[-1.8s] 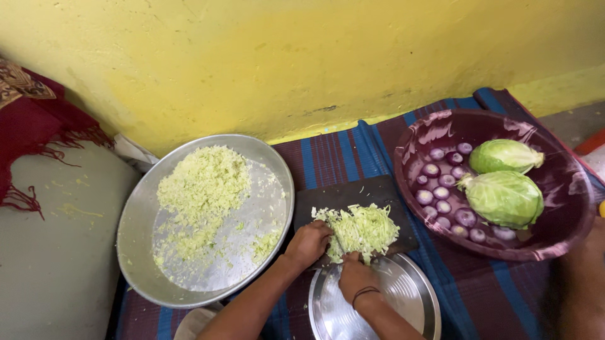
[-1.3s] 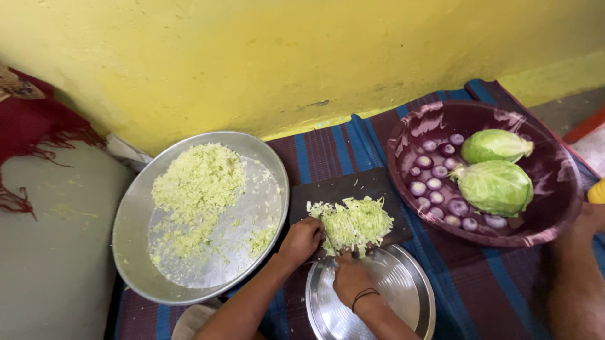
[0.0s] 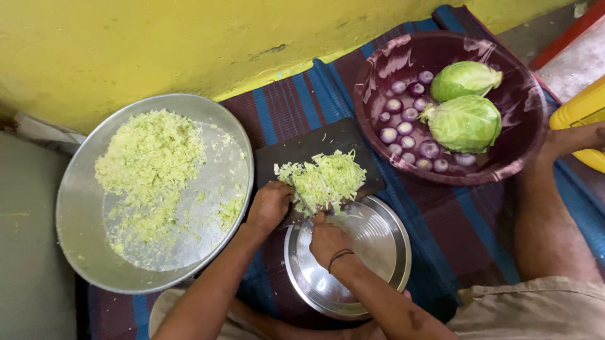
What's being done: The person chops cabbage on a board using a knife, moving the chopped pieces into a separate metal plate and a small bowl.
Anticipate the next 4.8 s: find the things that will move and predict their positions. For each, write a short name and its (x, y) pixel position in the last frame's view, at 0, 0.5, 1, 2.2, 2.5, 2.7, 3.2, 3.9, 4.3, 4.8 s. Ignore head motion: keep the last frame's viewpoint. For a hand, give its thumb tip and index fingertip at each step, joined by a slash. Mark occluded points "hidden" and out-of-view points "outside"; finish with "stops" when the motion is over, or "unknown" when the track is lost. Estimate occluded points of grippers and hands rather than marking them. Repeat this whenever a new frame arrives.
kitchen knife: (310, 212) (310, 211) (309, 212) (309, 197) (308, 205) (308, 212) (307, 213) (345, 187) (354, 196) (363, 191)
left hand: (288, 196)/(292, 192) (287, 199)/(291, 197) (289, 199)/(292, 196) (287, 199)/(291, 186) (283, 199)/(287, 193) (284, 201)/(290, 198) (285, 198)/(288, 198) (295, 223)/(286, 179) (288, 218)/(294, 180) (307, 233)/(312, 205)
right hand: (318, 232)/(320, 223) (315, 230)/(322, 220) (314, 233)/(319, 221) (317, 224)/(323, 219) (316, 227)/(321, 222) (315, 228)/(319, 220) (316, 228)/(320, 222) (349, 218)/(355, 213) (357, 224)/(366, 222) (364, 218)/(374, 218)

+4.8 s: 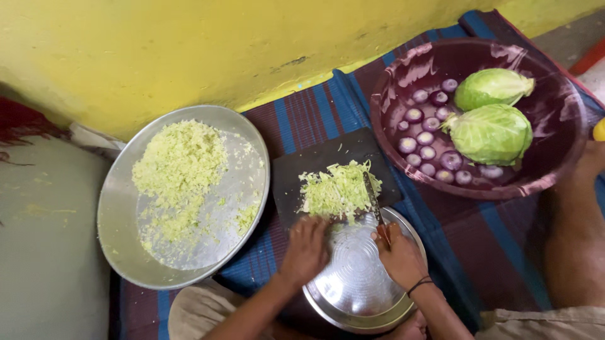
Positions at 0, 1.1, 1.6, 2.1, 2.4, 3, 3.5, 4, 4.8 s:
kitchen knife: (376, 208) (376, 212) (353, 219) (337, 232) (341, 230) (317, 237) (314, 236) (316, 235) (350, 210)
left hand: (318, 247)/(324, 219) (350, 227)/(352, 223) (290, 224)/(295, 218) (304, 216)/(297, 206) (297, 209)/(295, 202) (298, 223)/(301, 220) (296, 225)/(298, 223) (294, 225)/(297, 223) (332, 225)/(339, 217)
right hand: (376, 236)/(387, 236) (374, 239)/(384, 241) (357, 247)/(365, 243) (345, 259)/(354, 256) (347, 258)/(357, 256) (326, 254)/(333, 249) (324, 253)/(329, 248) (323, 253)/(332, 242) (355, 239)/(361, 230)

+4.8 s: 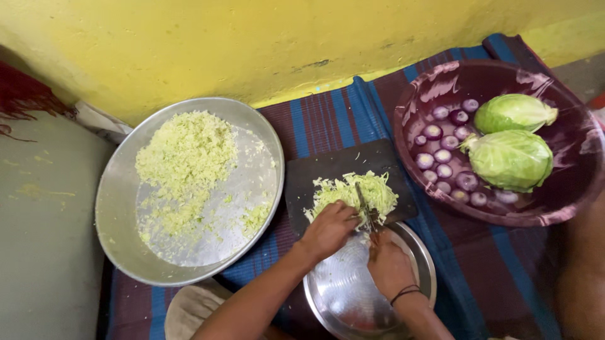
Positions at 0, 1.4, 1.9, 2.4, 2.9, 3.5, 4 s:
kitchen knife: (367, 215) (371, 219) (378, 225) (381, 228) (379, 225) (320, 242) (344, 221)
small clump of cabbage pieces: (255, 218) (259, 216) (263, 210) (263, 210) (255, 226) (248, 239) (236, 215)
left hand: (349, 229)/(357, 222) (249, 216)/(240, 230) (260, 176)/(257, 165) (260, 150)/(254, 139) (261, 223)/(267, 219) (255, 237)/(249, 245) (239, 192)/(245, 200)
right hand: (370, 245)/(375, 236) (372, 247)/(380, 240) (383, 254)/(388, 247) (387, 257)/(398, 238) (383, 259)/(389, 247) (326, 265)/(330, 260) (350, 241)/(352, 236)

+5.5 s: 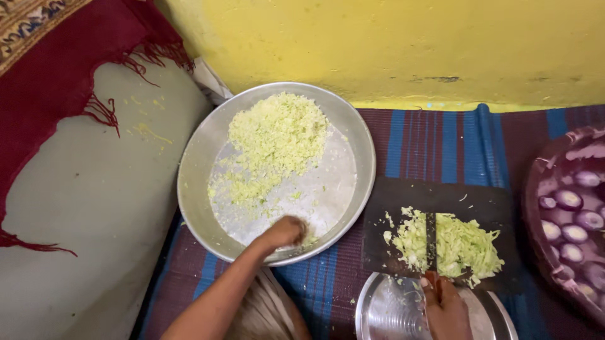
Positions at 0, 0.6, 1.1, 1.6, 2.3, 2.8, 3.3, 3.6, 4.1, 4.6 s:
kitchen knife: (431, 257) (430, 259) (436, 258) (439, 258) (440, 260) (455, 266) (458, 265) (468, 266) (456, 260) (456, 263)
small clump of cabbage pieces: (302, 241) (313, 233) (295, 241) (298, 241) (310, 231) (414, 229) hidden hidden hidden hidden
left hand: (297, 229)/(298, 233) (308, 199)/(310, 193) (293, 246)/(302, 244) (304, 235)/(296, 232) (316, 230)/(307, 232) (423, 237)/(419, 222) (280, 183)/(280, 176) (217, 187)/(218, 166) (224, 213)/(223, 210) (260, 177)/(261, 175)
right hand: (423, 280)/(428, 276) (421, 285)/(423, 281) (427, 287)/(431, 278) (429, 287)/(432, 285) (429, 288)/(433, 284) (441, 296)/(442, 288) (446, 296)/(447, 296) (453, 289)/(455, 289) (448, 281)/(452, 279) (450, 287)/(454, 281)

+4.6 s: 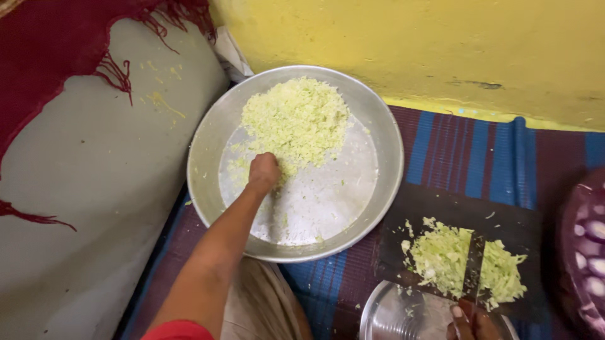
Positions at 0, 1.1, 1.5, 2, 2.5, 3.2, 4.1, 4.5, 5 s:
kitchen knife: (471, 283) (472, 292) (478, 295) (454, 282) (432, 277) (425, 278) (419, 271) (414, 274) (422, 269)
left hand: (274, 168)/(275, 165) (297, 141)/(296, 137) (299, 135)/(294, 129) (417, 250)/(425, 244) (421, 263)/(430, 261) (423, 261)/(424, 260) (416, 260)/(421, 259) (416, 262)/(420, 262) (414, 252)/(423, 245)
right hand: (461, 307)/(466, 302) (454, 305)/(458, 300) (456, 306)/(460, 302) (444, 318)/(443, 310) (433, 314)/(439, 307) (429, 310)/(434, 306) (419, 297)/(425, 294) (411, 300)/(417, 299) (420, 293)/(427, 291)

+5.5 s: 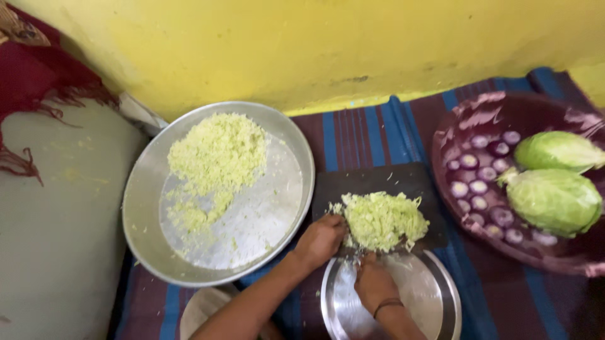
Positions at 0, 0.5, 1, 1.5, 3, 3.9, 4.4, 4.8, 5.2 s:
kitchen knife: (355, 246) (355, 255) (353, 252) (381, 237) (428, 245) (420, 245) (426, 246) (416, 250) (422, 246)
left hand: (338, 243)/(342, 241) (337, 241)/(340, 239) (340, 244)/(343, 240) (363, 232)/(376, 227) (418, 220)/(363, 198) (385, 240)/(364, 179) (390, 245)/(361, 197) (377, 242)/(363, 195) (393, 237)/(377, 192)
right hand: (361, 267)/(368, 263) (359, 276)/(363, 272) (354, 274)/(361, 273) (386, 269)/(391, 261) (427, 275)/(433, 271) (419, 273)/(425, 268) (423, 272)/(431, 272) (415, 277)/(426, 276) (421, 273)/(428, 267)

